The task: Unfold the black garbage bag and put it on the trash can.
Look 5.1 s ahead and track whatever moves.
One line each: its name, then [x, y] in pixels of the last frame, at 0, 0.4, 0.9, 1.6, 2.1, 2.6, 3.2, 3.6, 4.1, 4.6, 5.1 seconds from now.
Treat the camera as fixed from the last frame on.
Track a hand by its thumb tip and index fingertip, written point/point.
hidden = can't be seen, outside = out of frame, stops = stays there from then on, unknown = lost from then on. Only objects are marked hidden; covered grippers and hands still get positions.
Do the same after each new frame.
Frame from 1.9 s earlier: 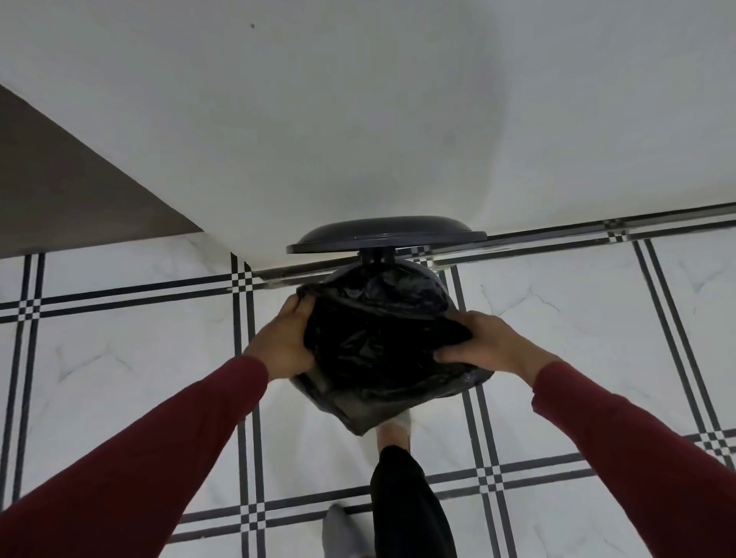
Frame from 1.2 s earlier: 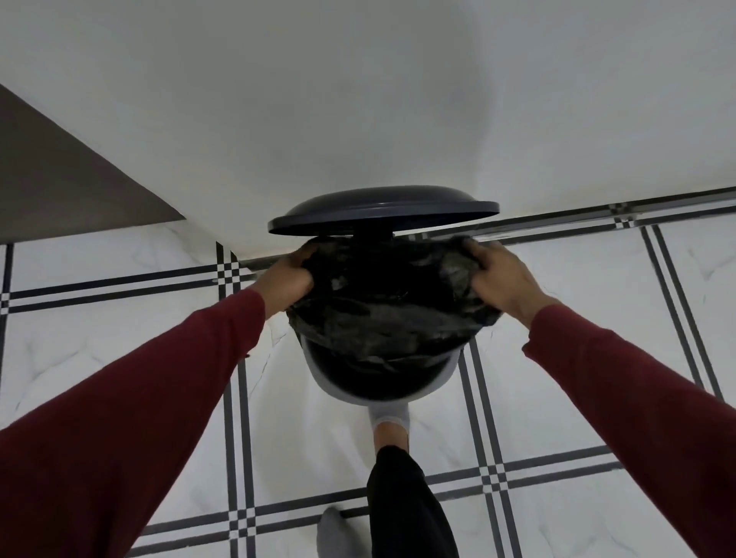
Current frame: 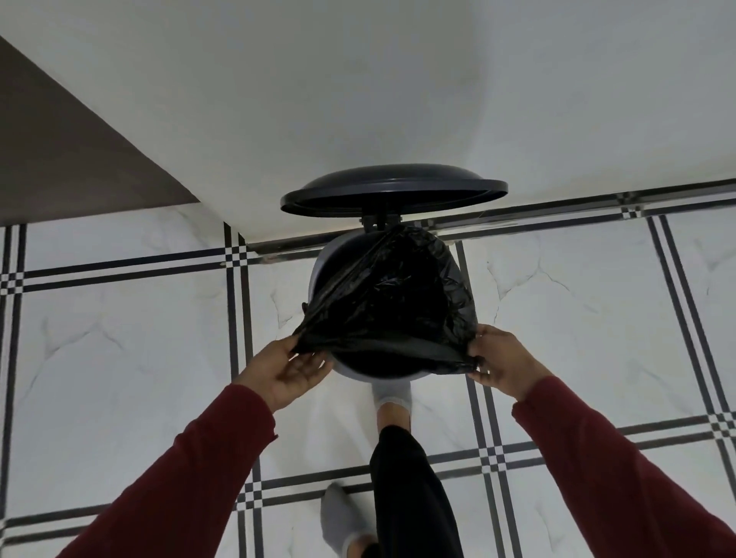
left hand: [313, 337]/[321, 337] [302, 356]/[323, 337] [291, 339]/[298, 338] [308, 263]/[315, 270] [331, 248]/[332, 243] [291, 260]/[309, 251] [327, 236]/[332, 253] [331, 258]/[320, 251] [345, 279]/[324, 255] [342, 276]/[325, 253] [339, 239]/[344, 233]
right hand: [472, 358]/[457, 335] [459, 371]/[459, 362] [450, 361]/[445, 351] [484, 284]/[493, 272] [419, 230]/[416, 229] [428, 215]/[430, 235] [410, 231]/[410, 241] [385, 302]/[379, 285] [374, 316]/[383, 306] [377, 297]/[379, 297] [426, 241]/[423, 247]

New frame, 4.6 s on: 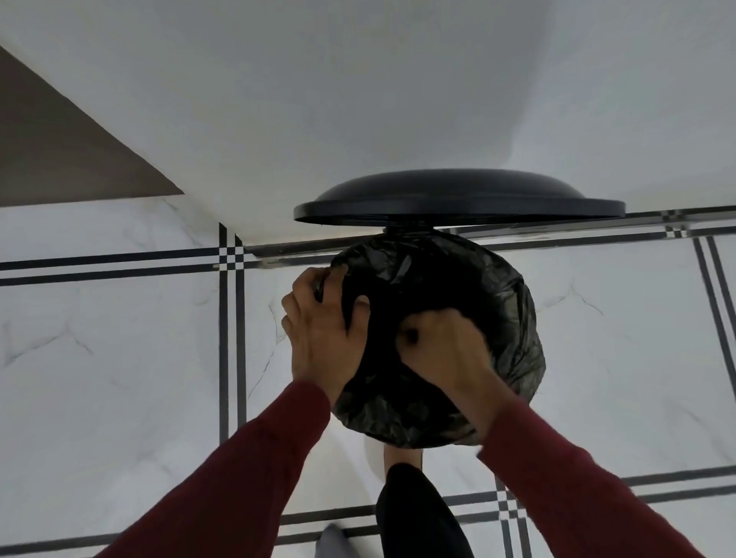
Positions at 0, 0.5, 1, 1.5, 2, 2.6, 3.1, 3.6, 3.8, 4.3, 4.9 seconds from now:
black garbage bag: [435, 334] [418, 339] [412, 349] [409, 338] [414, 339] [413, 335] [414, 336] [415, 341] [416, 341] [411, 344] [409, 333]
left hand: [360, 300]/[340, 269] [358, 253]/[362, 244] [345, 273]/[345, 281] [337, 246]/[340, 265] [330, 254]/[329, 268] [341, 247]/[341, 266] [339, 251]/[343, 267] [327, 324]/[311, 311] [331, 381]/[322, 344] [346, 428]/[353, 410] [324, 370]/[343, 377]
right hand: [402, 327]/[402, 325] [464, 260]/[459, 268] [452, 252]/[461, 255] [475, 237]/[470, 269] [480, 242]/[478, 263] [465, 242]/[461, 259] [480, 239]/[472, 261] [504, 357]/[500, 340] [516, 391]/[506, 373] [502, 390]/[505, 395] [491, 390]/[470, 365]

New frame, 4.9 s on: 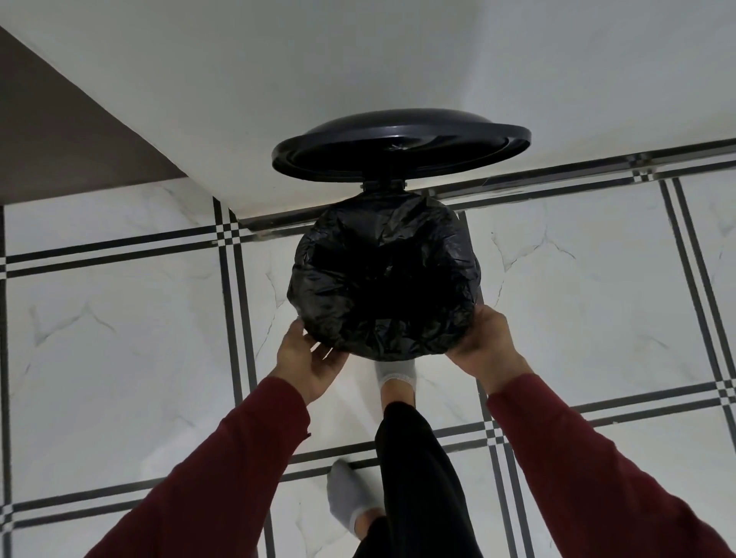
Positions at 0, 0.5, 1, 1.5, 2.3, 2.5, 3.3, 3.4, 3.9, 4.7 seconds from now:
left hand: [314, 312]/[333, 320] [309, 317]/[323, 311] [311, 312]/[318, 302] [310, 278]/[318, 286] [318, 299]/[326, 296] [309, 292]/[323, 297] [302, 287]/[329, 297] [311, 288]/[329, 294] [306, 299]/[322, 307] [313, 231]/[310, 236]
right hand: [457, 316]/[441, 300] [474, 288]/[457, 295] [463, 301]/[465, 296] [471, 268]/[458, 275] [471, 306]/[464, 295] [468, 293]/[459, 294] [471, 296]/[455, 292] [470, 304]/[460, 298] [464, 321]/[454, 301] [439, 250]/[459, 237]

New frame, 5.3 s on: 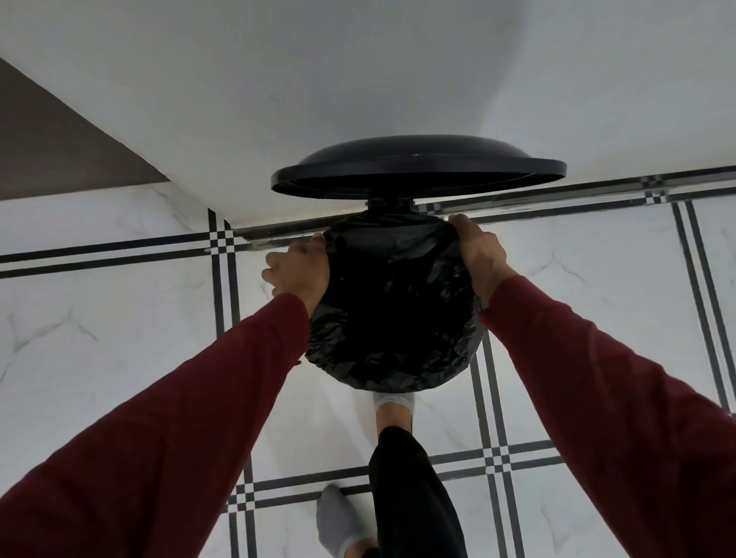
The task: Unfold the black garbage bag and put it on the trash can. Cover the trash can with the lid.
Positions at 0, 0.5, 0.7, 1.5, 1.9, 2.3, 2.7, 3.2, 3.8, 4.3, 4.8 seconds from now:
black garbage bag: [394, 300] [394, 301] [394, 301] [396, 301] [393, 302] [396, 303] [393, 300] [394, 302] [396, 301] [405, 315] [405, 315]
dark gray round trash can lid: [417, 168] [417, 168] [417, 168] [417, 168] [417, 168] [417, 168] [417, 168] [417, 168] [417, 168] [417, 168] [412, 200]
left hand: [315, 235]/[308, 246] [336, 214]/[335, 232] [331, 217]/[324, 226] [329, 200]/[303, 218] [327, 219]/[327, 244] [308, 236]/[301, 252] [309, 241]/[310, 253] [300, 314]/[324, 319] [291, 311]/[319, 315] [315, 225]/[285, 183] [409, 233]/[414, 181]
right hand: [455, 213]/[454, 234] [435, 207]/[441, 228] [433, 203]/[439, 224] [468, 199]/[459, 225] [454, 217]/[456, 241] [481, 234]/[467, 258] [467, 232]/[453, 255] [490, 305]/[471, 312] [484, 312]/[476, 314] [559, 242]/[563, 213] [460, 227]/[459, 181]

